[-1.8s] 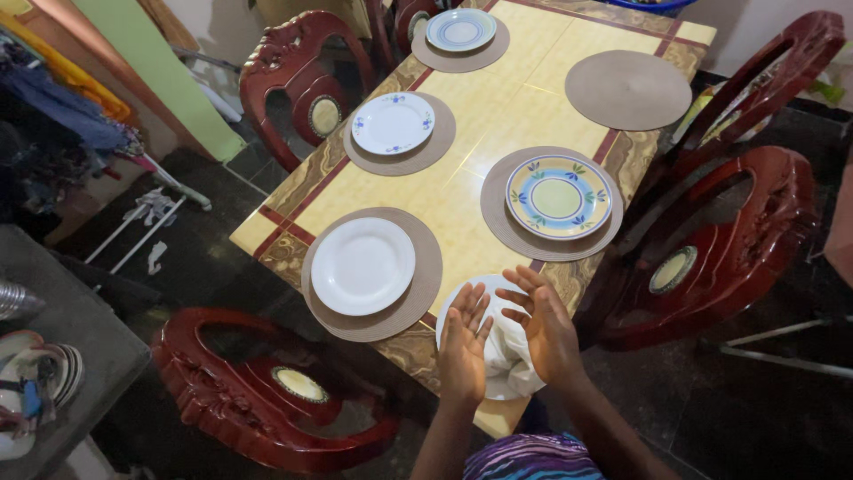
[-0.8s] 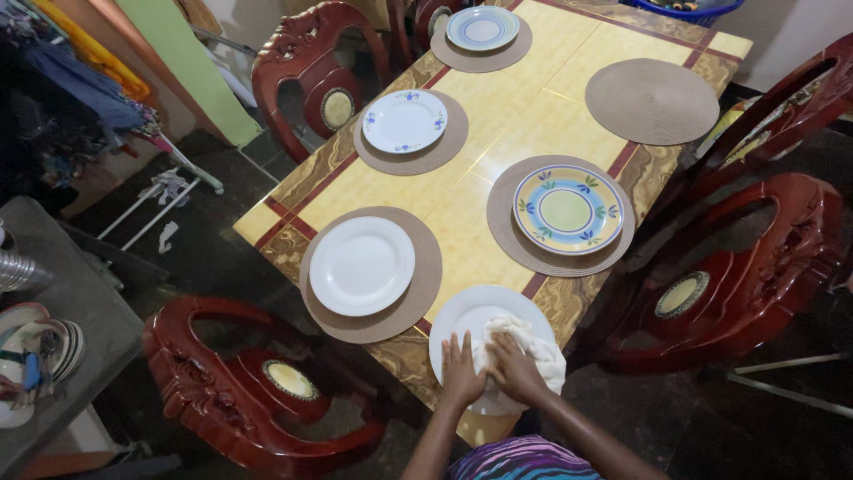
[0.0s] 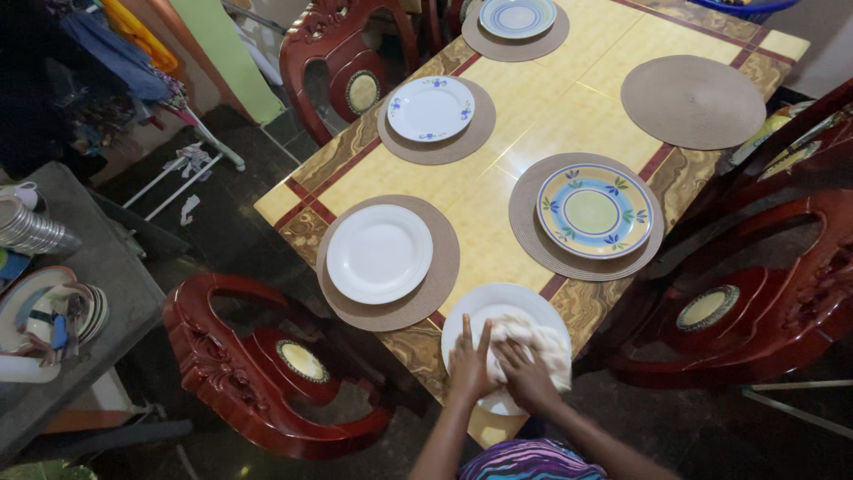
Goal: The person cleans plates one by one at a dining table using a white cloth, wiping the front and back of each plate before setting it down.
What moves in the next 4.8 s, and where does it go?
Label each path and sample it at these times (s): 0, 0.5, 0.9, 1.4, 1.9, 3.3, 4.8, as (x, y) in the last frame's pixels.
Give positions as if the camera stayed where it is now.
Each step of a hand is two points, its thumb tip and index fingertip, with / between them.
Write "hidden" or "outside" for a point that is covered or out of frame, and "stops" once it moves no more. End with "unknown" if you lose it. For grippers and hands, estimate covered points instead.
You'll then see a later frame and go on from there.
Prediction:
white cloth: (530, 349) (493, 317) (536, 335) (513, 342) (543, 376) (540, 359) (543, 362)
left hand: (501, 385)/(487, 319) (499, 386)/(484, 317) (501, 376)/(481, 319) (508, 367)/(477, 320) (504, 357)/(479, 321) (506, 362)/(478, 323) (507, 396)/(475, 343)
right hand: (502, 383)/(492, 343) (478, 334)/(471, 311) (518, 357)/(515, 329) (480, 372)/(470, 343) (526, 398)/(519, 367) (541, 380)/(511, 344) (544, 330)/(549, 303)

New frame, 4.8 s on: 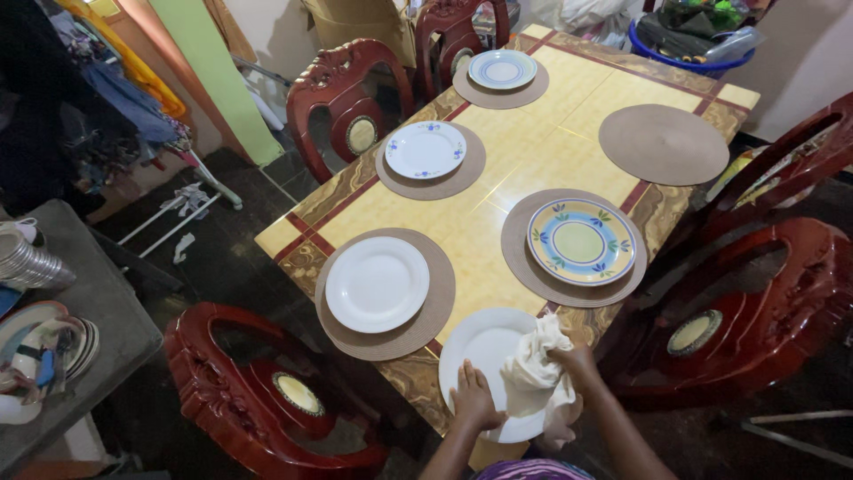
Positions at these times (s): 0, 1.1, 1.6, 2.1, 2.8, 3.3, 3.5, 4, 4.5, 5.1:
plain white plate: (498, 373) (523, 357) (509, 370) (494, 364) (500, 326) (507, 330) (504, 331) (503, 336) (507, 339) (500, 335)
white cloth: (541, 377) (525, 354) (512, 358) (507, 394) (520, 334) (535, 309) (525, 322) (521, 342) (518, 335) (551, 318)
left hand: (507, 418)/(473, 365) (490, 322)/(493, 325) (468, 327)/(494, 324) (478, 347)/(489, 342) (485, 350)/(488, 330) (497, 362)/(501, 331) (497, 356)/(499, 331) (494, 359)/(496, 332) (502, 366)/(497, 331) (480, 379)/(480, 340)
right hand: (541, 346)/(545, 321) (530, 382)/(525, 343) (528, 395)/(519, 365) (525, 382)/(511, 366) (511, 315)/(509, 281) (511, 281)/(504, 250) (505, 306)/(500, 270) (506, 305)/(495, 266) (484, 339)/(466, 316) (532, 276)/(518, 261)

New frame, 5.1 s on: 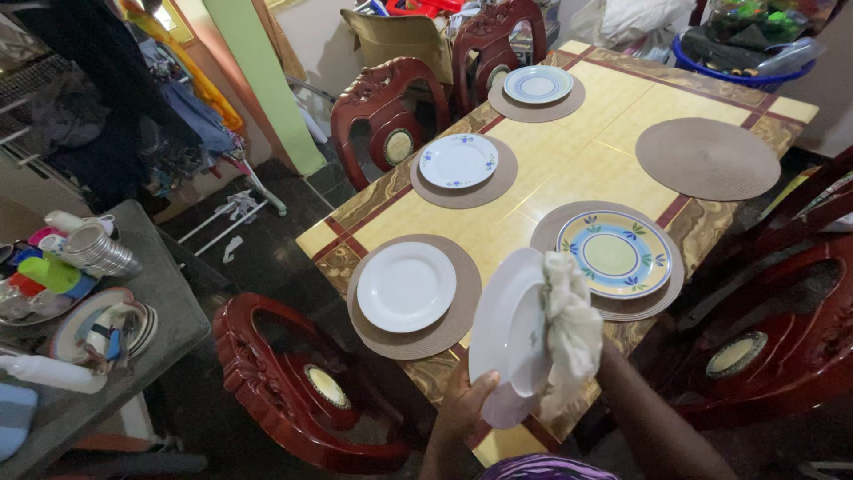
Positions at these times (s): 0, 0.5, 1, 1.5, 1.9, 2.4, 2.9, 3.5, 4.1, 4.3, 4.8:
plain white plate: (514, 337) (530, 343) (513, 336) (501, 336) (501, 326) (535, 316) (522, 343) (530, 334) (537, 345) (538, 347) (550, 349)
white cloth: (569, 328) (542, 313) (521, 339) (516, 350) (548, 329) (596, 340) (615, 356) (543, 316) (557, 332) (550, 335) (570, 329)
left hand: (492, 378)/(495, 342) (518, 388)/(522, 355) (520, 397)/(518, 365) (495, 388)/(502, 358) (487, 380)/(494, 352) (459, 329)/(447, 292) (473, 345)/(466, 317) (511, 348)/(514, 337) (523, 350)/(529, 337) (520, 354)/(528, 327) (541, 356)/(533, 345)
right hand: (551, 285)/(538, 271) (527, 283)/(506, 271) (490, 318)/(472, 296) (496, 356)/(461, 334) (530, 302)/(532, 281) (578, 303)/(574, 293) (596, 308)/(595, 302) (503, 328)/(503, 317) (524, 333)/(520, 323) (536, 327)/(539, 321) (541, 341)/(536, 327)

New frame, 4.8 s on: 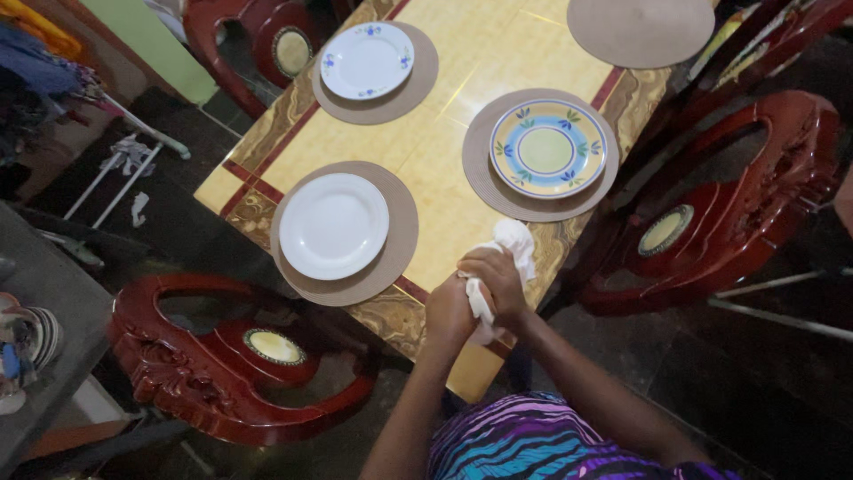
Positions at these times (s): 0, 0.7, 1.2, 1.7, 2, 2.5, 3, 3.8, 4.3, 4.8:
plain white plate: (486, 287) (486, 284) (479, 279) (480, 286) (473, 284) (483, 287) (485, 268) (486, 285) (481, 289) (484, 277)
white cloth: (504, 264) (497, 277) (500, 274) (478, 280) (489, 265) (496, 290) (499, 262) (498, 286) stops
left hand: (479, 294)/(471, 283) (463, 300)/(471, 276) (454, 316)/(467, 277) (484, 300)/(473, 280) (472, 293)/(439, 247) (462, 305)/(468, 258) (482, 308)/(473, 264) (464, 299)/(472, 254) (465, 292)/(466, 257) (469, 298)/(466, 268)
right hand: (476, 283)/(469, 268) (472, 278)/(477, 266) (500, 240)/(492, 244) (476, 256)/(483, 248) (466, 330)/(455, 292) (513, 271)/(511, 242) (501, 252)/(492, 222) (481, 263)/(478, 247) (490, 257)/(483, 247) (504, 235)/(499, 226)

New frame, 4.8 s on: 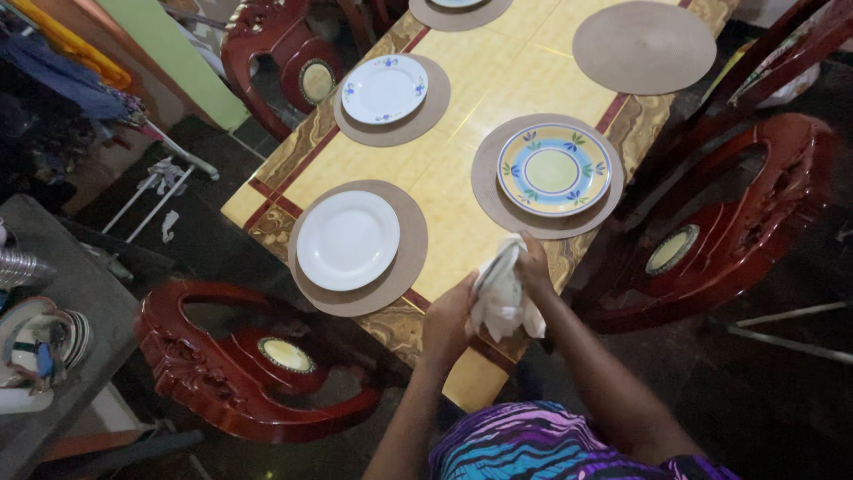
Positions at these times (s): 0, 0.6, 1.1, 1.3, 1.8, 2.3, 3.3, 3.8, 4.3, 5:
plain white plate: (493, 284) (482, 302) (489, 294) (489, 286) (489, 274) (500, 299) (444, 297) (441, 283) (446, 284) (452, 293)
white cloth: (507, 292) (528, 263) (516, 294) (514, 278) (511, 279) (540, 319) (502, 328) (482, 280) (500, 293) (477, 262)
left hand: (476, 302)/(474, 273) (462, 299)/(470, 280) (467, 308)/(470, 281) (465, 299)/(471, 269) (462, 315)/(469, 278) (457, 303)/(455, 301) (418, 296)/(428, 292) (411, 305)/(423, 285) (423, 312)/(423, 285) (423, 317)/(423, 289)
right hand: (514, 245)/(509, 236) (484, 282)/(475, 264) (529, 250)/(529, 230) (498, 268)/(494, 249) (531, 226)/(513, 228) (527, 301)/(520, 298) (493, 296)/(481, 273) (452, 253)/(452, 209) (481, 262)/(473, 220) (450, 236)/(438, 192)

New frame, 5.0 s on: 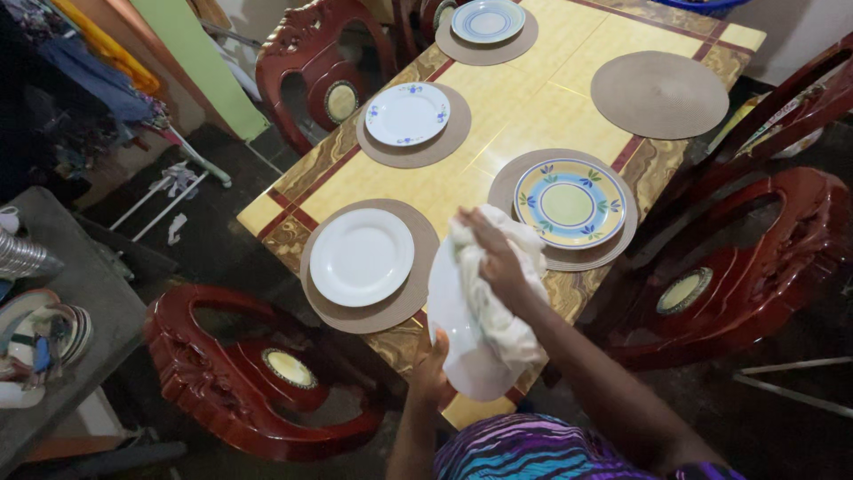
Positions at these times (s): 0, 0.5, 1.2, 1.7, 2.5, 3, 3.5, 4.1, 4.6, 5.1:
plain white plate: (475, 312) (457, 297) (467, 315) (477, 317) (478, 306) (475, 306) (468, 300) (469, 304) (462, 316) (476, 315)
white cloth: (500, 283) (486, 315) (532, 320) (521, 321) (534, 303) (495, 273) (478, 281) (476, 282) (476, 296) (475, 292)
left hand: (446, 334)/(445, 306) (436, 332)/(451, 316) (410, 320)/(411, 303) (448, 320)/(445, 302) (445, 323)/(441, 299) (449, 323)/(445, 310) (440, 335)/(439, 321) (447, 333)/(443, 320) (447, 344)/(450, 333) (477, 367)/(464, 338)
right hand: (475, 255)/(466, 211) (446, 332)/(433, 281) (518, 295)/(511, 280) (535, 282)/(534, 259) (517, 240)/(507, 238) (465, 263)/(446, 236) (425, 336)/(395, 311) (418, 325)/(404, 296) (437, 232)/(447, 241) (420, 261)/(415, 231)

